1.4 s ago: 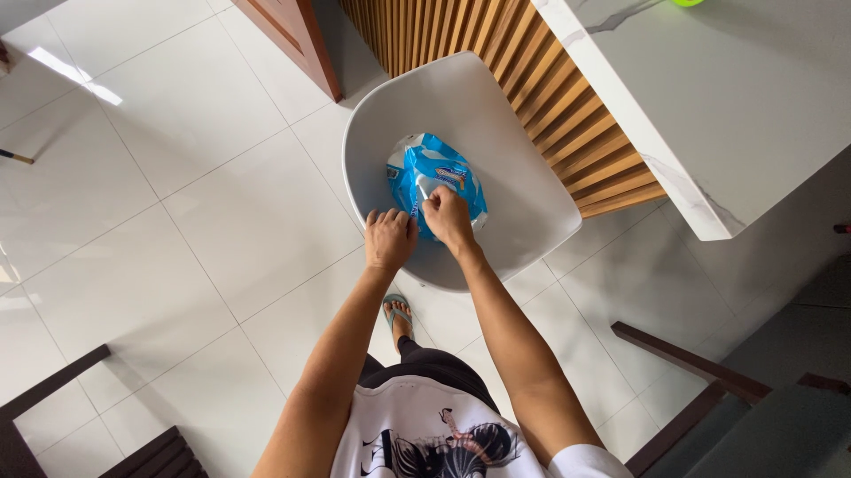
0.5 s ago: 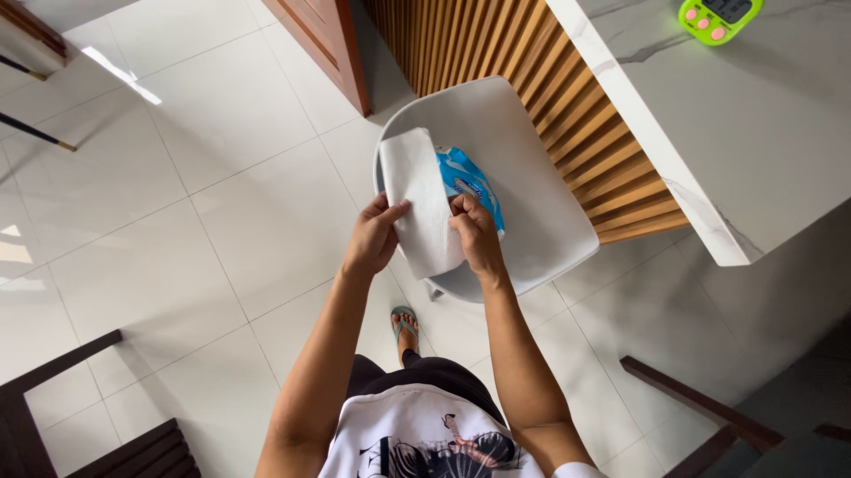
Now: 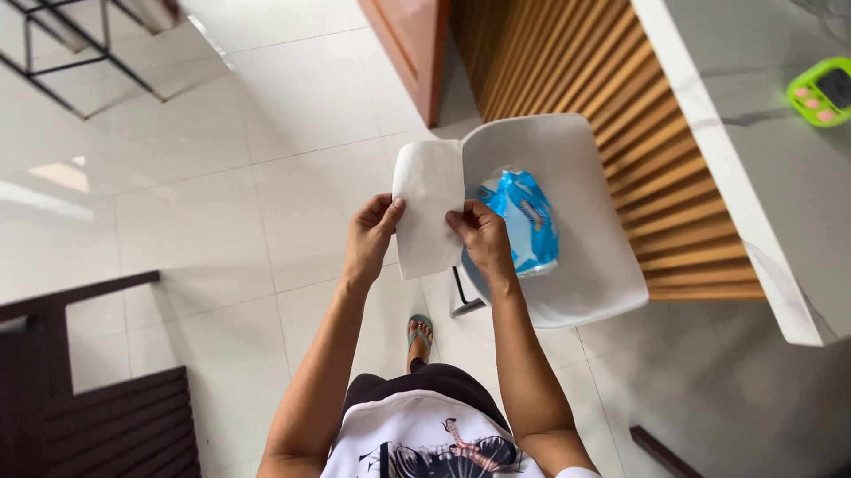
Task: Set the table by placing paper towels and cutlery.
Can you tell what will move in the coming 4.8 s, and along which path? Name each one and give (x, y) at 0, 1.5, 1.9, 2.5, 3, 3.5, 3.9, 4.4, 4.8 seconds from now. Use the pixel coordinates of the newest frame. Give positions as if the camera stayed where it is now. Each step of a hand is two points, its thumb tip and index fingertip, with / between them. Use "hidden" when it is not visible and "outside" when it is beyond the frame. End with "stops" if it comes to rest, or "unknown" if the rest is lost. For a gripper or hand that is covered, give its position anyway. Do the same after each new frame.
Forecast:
white paper towel: (428, 207) outside outside outside outside outside outside outside outside
left hand: (401, 201)/(407, 199) outside outside outside outside outside outside outside outside
right hand: (447, 214)/(447, 212) outside outside (48, 452)/(40, 464) outside outside/(3, 225) outside outside outside

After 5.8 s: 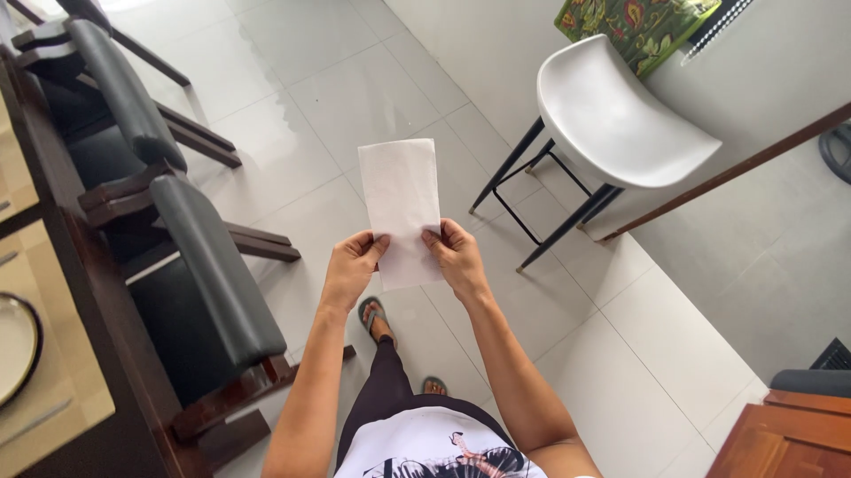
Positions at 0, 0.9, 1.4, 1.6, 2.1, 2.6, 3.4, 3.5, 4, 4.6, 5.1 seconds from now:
white paper towel: (402, 212) (267, 68) outside outside outside outside outside outside outside outside outside
left hand: (388, 237)/(393, 236) (251, 86)/(262, 90) outside/(178, 1) outside outside outside outside outside outside outside outside
right hand: (423, 230)/(420, 228) (288, 82)/(287, 86) outside outside outside outside outside outside outside outside outside

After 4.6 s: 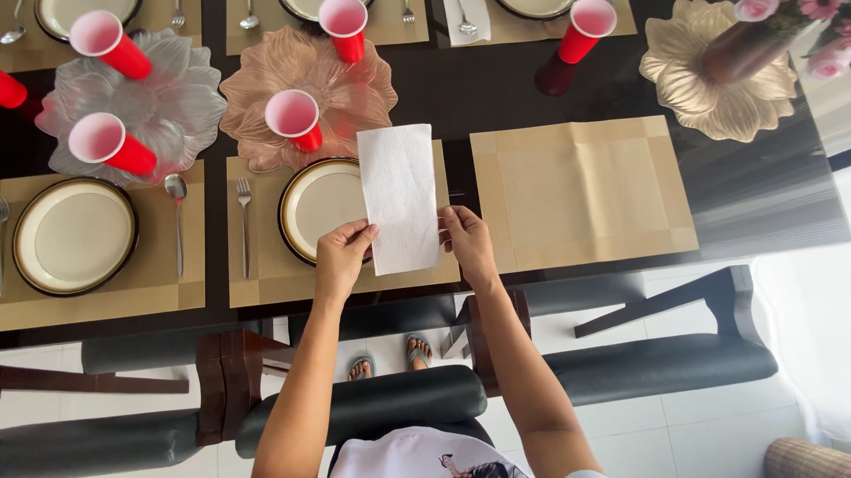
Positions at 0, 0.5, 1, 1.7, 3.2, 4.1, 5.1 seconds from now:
white paper towel: (399, 199) (385, 187) (397, 185) (432, 194) stops
metal spoon: (427, 198) (427, 198) (432, 204) (471, 189) (428, 193) stops
left hand: (376, 226)/(377, 222) (363, 212)/(364, 209) (377, 206)/(377, 205) (415, 208)/(410, 208) (410, 206)/(406, 194) (423, 226)/(418, 205) (422, 229)/(416, 207)
right hand: (446, 209)/(435, 214) (426, 199)/(433, 201) (428, 202)/(435, 205) (471, 186)/(473, 187) (430, 189)/(436, 191) (437, 205)/(442, 189) (437, 208)/(442, 188)

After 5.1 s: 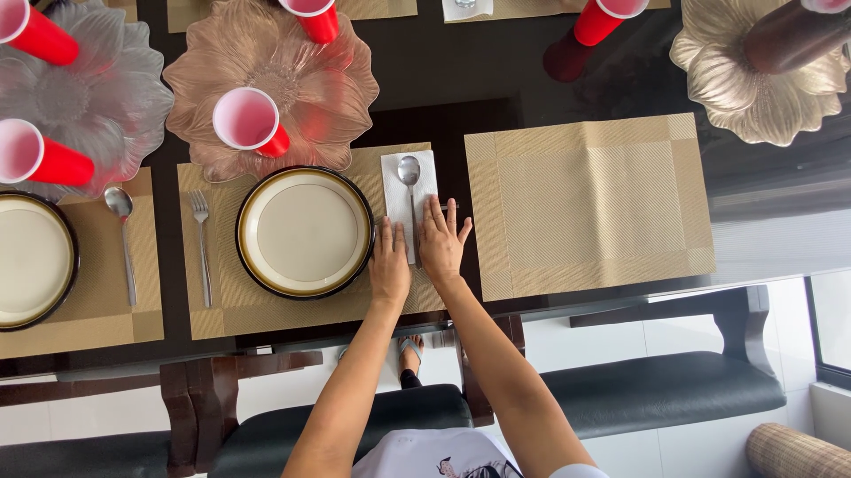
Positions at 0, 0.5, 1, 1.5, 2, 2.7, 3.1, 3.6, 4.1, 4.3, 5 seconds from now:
left hand: (404, 247)/(398, 222) (396, 249)/(393, 218) (396, 249)/(395, 218) (401, 246)/(397, 218) (381, 250)/(374, 211) (321, 270)/(296, 234) (221, 351)/(180, 317) outside outside outside outside
right hand: (421, 223)/(428, 200) (420, 223)/(428, 200) (421, 222)/(427, 200) (420, 221)/(430, 199) (419, 222)/(429, 200) (388, 241)/(392, 212) (285, 331)/(283, 295) outside outside outside outside

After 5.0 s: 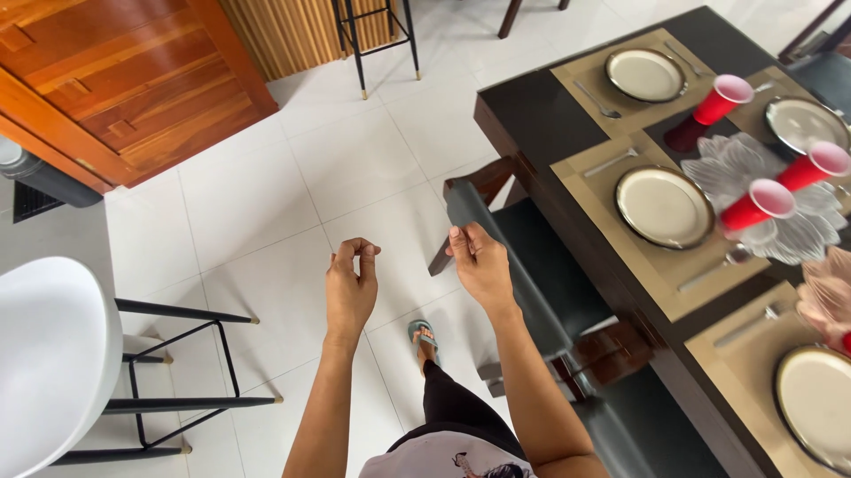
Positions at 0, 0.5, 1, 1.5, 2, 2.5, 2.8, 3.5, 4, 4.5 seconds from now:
left hand: (370, 248)/(369, 251) (343, 125)/(336, 133) (352, 52)/(348, 56) outside outside outside outside outside outside outside
right hand: (449, 229)/(452, 248) (425, 114)/(415, 120) (411, 45)/(405, 48) outside outside outside outside outside outside outside

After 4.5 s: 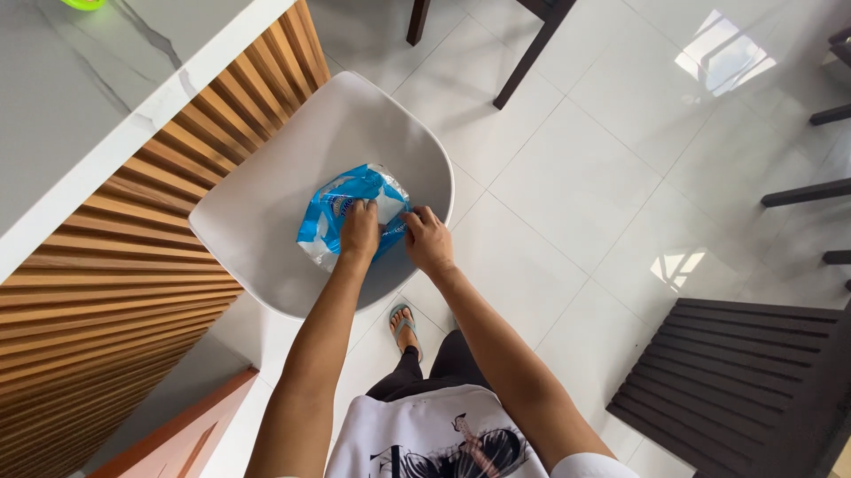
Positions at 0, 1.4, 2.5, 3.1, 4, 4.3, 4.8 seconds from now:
white paper towel: (387, 206) (384, 204) (412, 195) (507, 201) (784, 264) outside outside
left hand: (382, 227)/(374, 201) (383, 210)/(381, 205) (395, 181)/(395, 167) (488, 179)/(486, 155) (755, 246)/(746, 235) (849, 287)/(835, 276) outside
right hand: (409, 225)/(402, 215) (413, 224)/(397, 199) (457, 185)/(442, 172) (521, 202)/(517, 194) (791, 283)/(770, 279) outside outside

